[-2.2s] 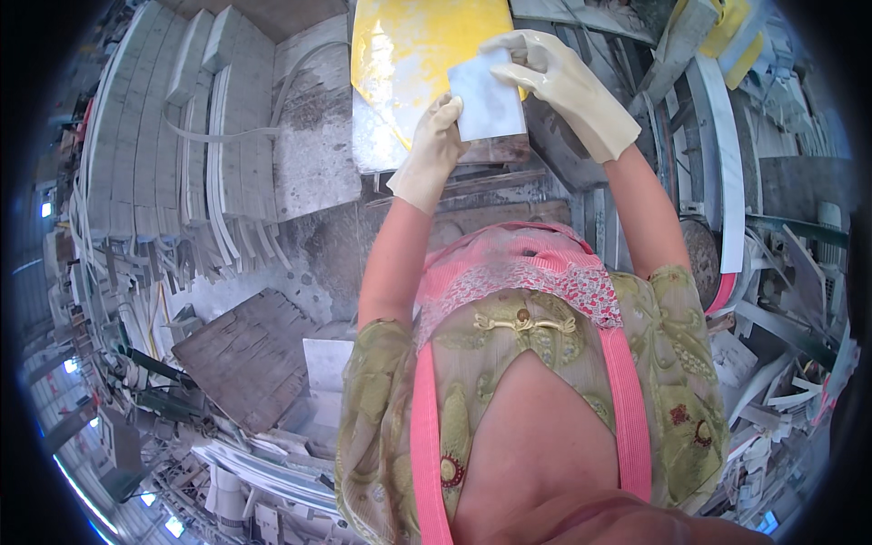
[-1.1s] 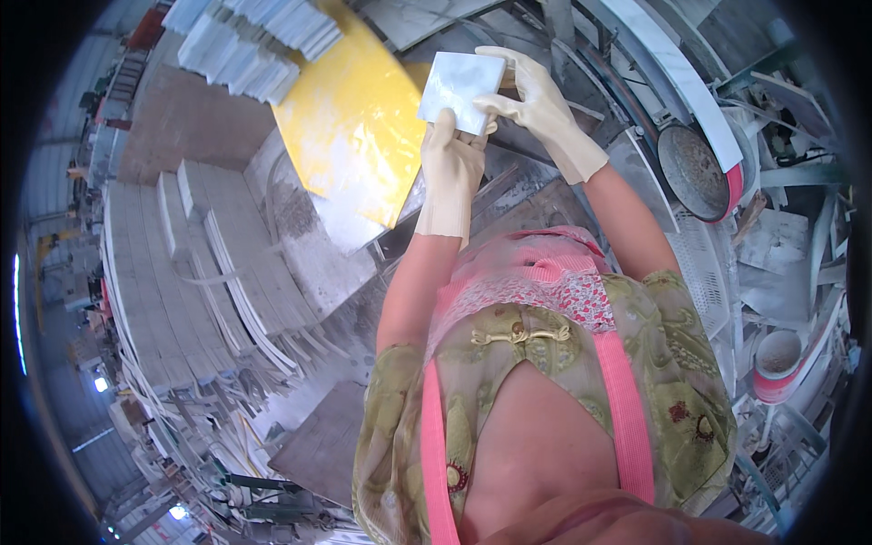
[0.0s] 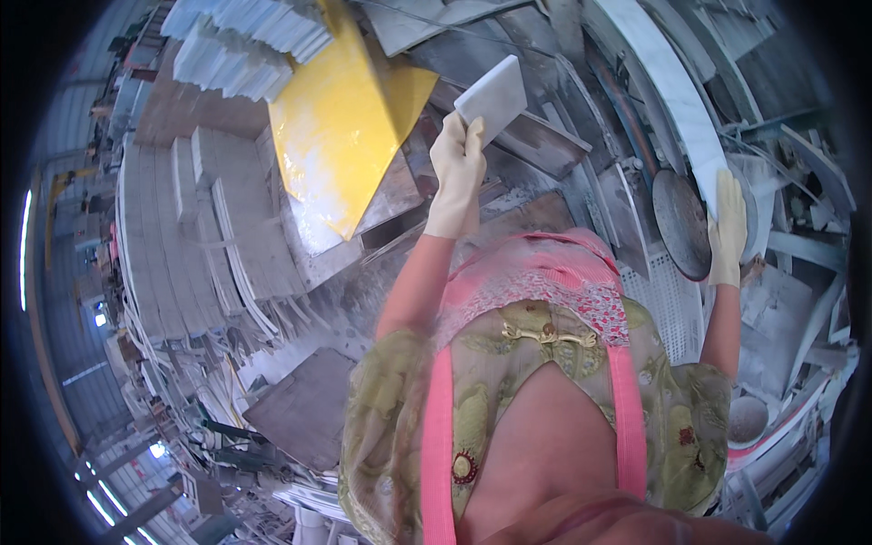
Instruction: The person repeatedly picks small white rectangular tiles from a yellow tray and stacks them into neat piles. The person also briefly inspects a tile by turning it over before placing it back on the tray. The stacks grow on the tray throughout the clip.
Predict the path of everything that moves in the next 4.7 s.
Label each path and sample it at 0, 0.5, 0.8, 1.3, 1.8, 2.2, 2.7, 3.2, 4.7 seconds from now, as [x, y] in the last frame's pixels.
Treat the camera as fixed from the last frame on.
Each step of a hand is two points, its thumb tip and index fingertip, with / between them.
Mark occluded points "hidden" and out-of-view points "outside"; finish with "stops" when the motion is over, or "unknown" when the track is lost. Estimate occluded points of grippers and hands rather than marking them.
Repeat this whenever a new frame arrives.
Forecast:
white marble tile: [492, 101] [372, 154] [336, 169] [337, 147] [330, 164] [323, 168] [325, 168] [335, 160] [323, 168]
white marble tile: [714, 188] [716, 171] [621, 114] [352, 158] hidden hidden hidden hidden hidden
white marble tile: hidden hidden hidden hidden [709, 145] [709, 145] [688, 106] [687, 103] [340, 161]
left hand: [476, 119]/[465, 115] [352, 157]/[361, 160] [315, 166]/[325, 168] [333, 136]/[342, 147] [321, 147]/[313, 149] [307, 144]/[307, 148] [317, 149]/[318, 153] [336, 156]/[331, 145] [338, 167]/[307, 171]
right hand: [717, 207]/[726, 177] [710, 181]/[725, 154] [628, 122]/[628, 104] [324, 184]/[335, 164] [691, 164]/[702, 134] [684, 151]/[701, 127] [677, 143]/[681, 101] [691, 117]/[701, 95] [352, 190]/[353, 155]

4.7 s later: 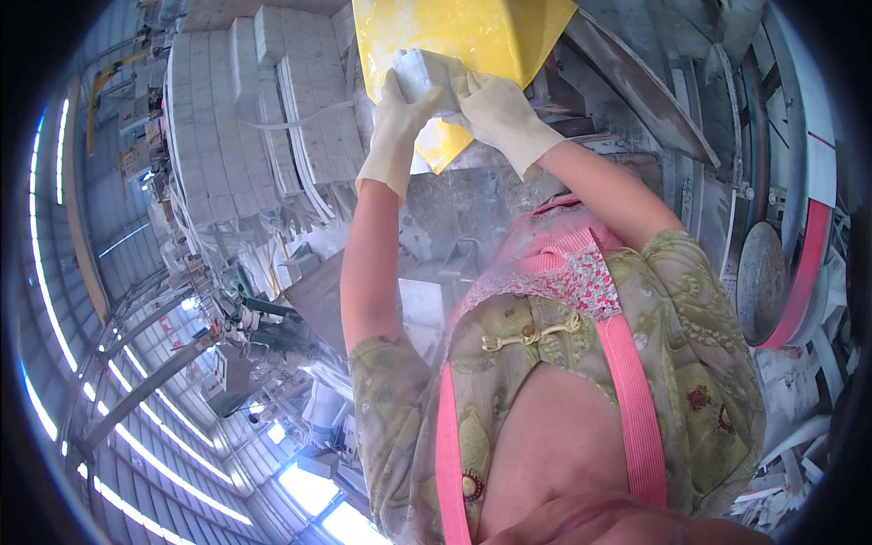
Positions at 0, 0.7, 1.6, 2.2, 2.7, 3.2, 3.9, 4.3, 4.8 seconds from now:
white marble tile: [820, 172] [821, 183] [815, 116] [610, 22] [456, 82] hidden hidden hidden hidden
white marble tile: hidden hidden hidden hidden hidden hidden [821, 114] [827, 173] [818, 205]
left hand: [440, 88]/[398, 79] [427, 67]/[385, 60] [430, 70]/[393, 67] [437, 60]/[402, 59] [451, 57]/[408, 59] [434, 67]/[385, 69] [426, 75]/[381, 72] [427, 70]/[379, 71] [431, 63]/[384, 65]
right hand: [452, 114]/[459, 73] [807, 213]/[826, 178] [804, 134]/[811, 100] [620, 17]/[614, 10] [453, 94]/[449, 57] unknown

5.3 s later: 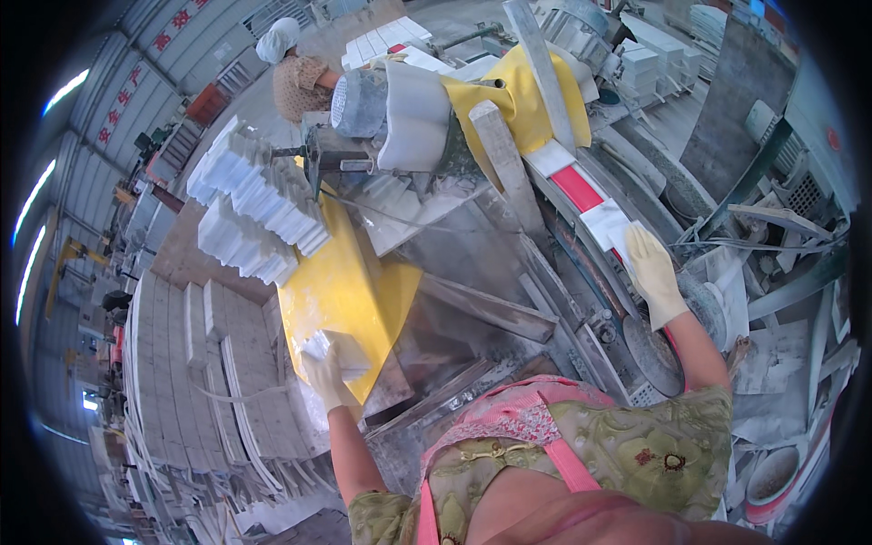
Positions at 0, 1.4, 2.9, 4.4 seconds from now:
white marble tile: [623, 240] [342, 338] hidden hidden
white marble tile: hidden hidden [555, 169] [606, 224]
right hand: [633, 258]/[628, 230] [342, 345]/[346, 321] [541, 178]/[564, 154] [611, 258]/[608, 218]

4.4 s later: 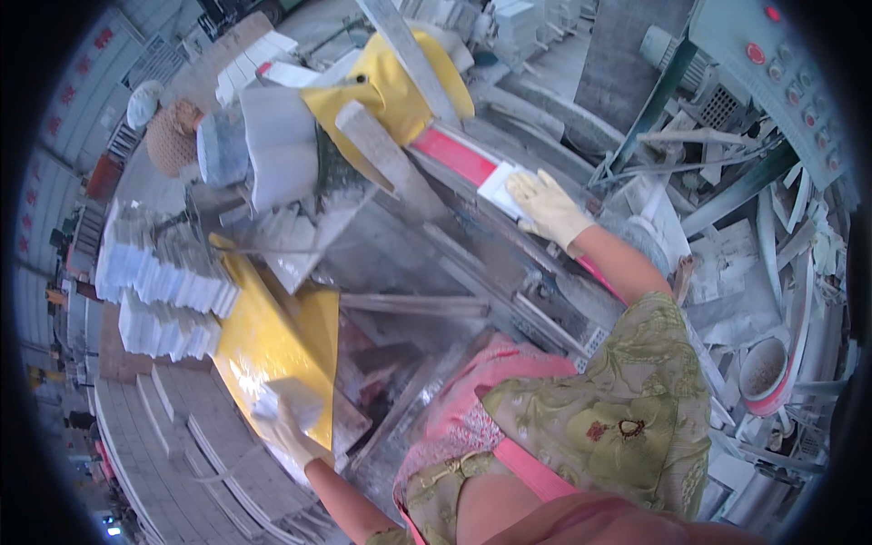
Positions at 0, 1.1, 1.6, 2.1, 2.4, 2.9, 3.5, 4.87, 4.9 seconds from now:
white marble tile: [289, 405] [286, 397] [289, 397] [288, 402] [285, 403] [291, 401] [293, 404] [104, 322] [105, 319]
white marble tile: [510, 191] [302, 359] [298, 382] hidden hidden hidden hidden hidden hidden
left hand: [280, 393]/[253, 405] [285, 382]/[261, 403] [277, 399]/[259, 405] [277, 406]/[274, 418] [295, 393]/[279, 408] [299, 388]/[258, 415] [283, 405]/[283, 404] [88, 327]/[102, 313] [89, 324]/[102, 311]
right hand: [524, 223]/[510, 184] [297, 362]/[302, 348] [317, 404]/[294, 364] [320, 406]/[298, 373] [315, 408]/[294, 374] [321, 410]/[292, 374] [281, 387]/[292, 388] [85, 318]/[92, 300] [86, 315]/[92, 297]

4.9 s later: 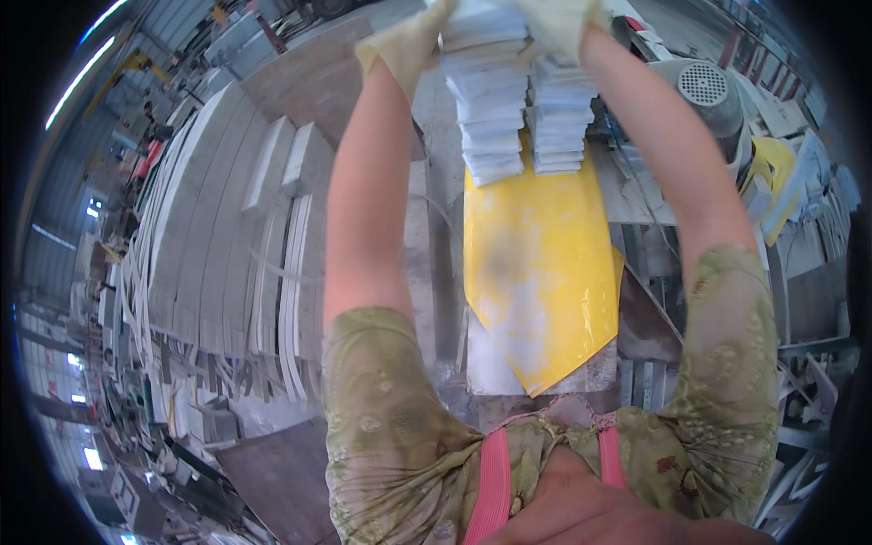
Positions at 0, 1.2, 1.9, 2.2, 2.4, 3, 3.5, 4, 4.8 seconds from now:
white marble tile: hidden hidden [746, 245] [745, 266] [748, 279] [751, 278] [771, 271] [488, 433] [466, 487]
left hand: outside/[460, 14] [553, 296]/[555, 287] [655, 358]/[650, 346] [654, 365]/[646, 352] [659, 357]/[653, 343] [645, 381]/[638, 366] [663, 376]/[657, 361] [470, 428]/[478, 398] [431, 481]/[446, 469]
right hand: outside [703, 386]/[692, 385] [743, 257]/[754, 248] [731, 265]/[743, 247] [736, 289]/[745, 267] [742, 305]/[742, 262] [773, 256]/[768, 266] [529, 452]/[521, 431] [391, 532]/[386, 524]

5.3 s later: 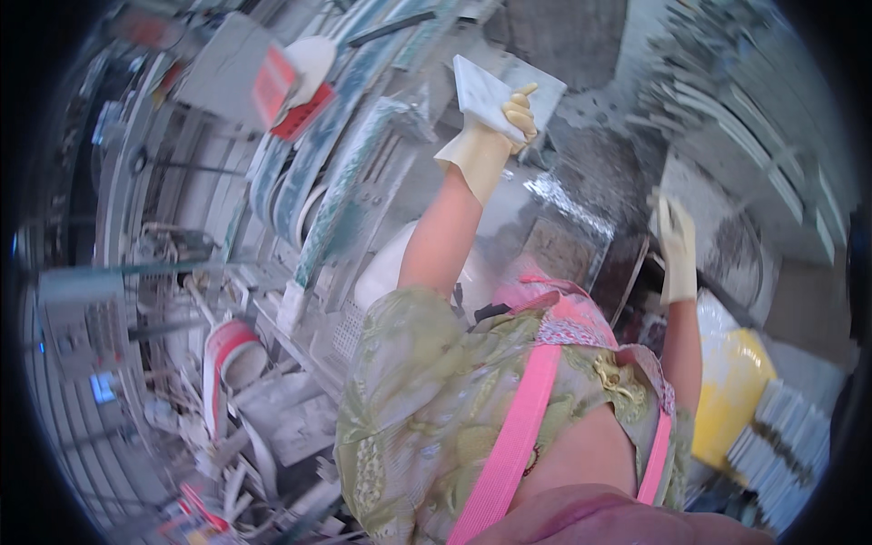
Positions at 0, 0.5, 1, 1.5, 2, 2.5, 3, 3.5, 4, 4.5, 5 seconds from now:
white marble tile: [501, 98] [425, 88] [420, 93] [437, 85] [603, 155] [687, 297] [679, 387] [694, 372] [706, 358] [701, 350] [701, 348]
left hand: [488, 84]/[531, 89] [407, 77]/[457, 67] [397, 80]/[454, 76] [421, 74]/[471, 67] [578, 129]/[588, 142] [692, 266]/[685, 277] [683, 381]/[674, 372] [708, 375]/[698, 362] [721, 365]/[711, 346] [715, 352]/[711, 335] [715, 350]/[710, 335]
right hand: [659, 199]/[654, 191] [648, 233]/[642, 226] [646, 232]/[639, 226] [649, 233]/[644, 226] [653, 214]/[647, 202] [673, 298]/[683, 299] [672, 388]/[673, 388] [671, 402]/[675, 398] [746, 539]/[746, 535] [766, 517]/[758, 520] [766, 521]/[761, 515]

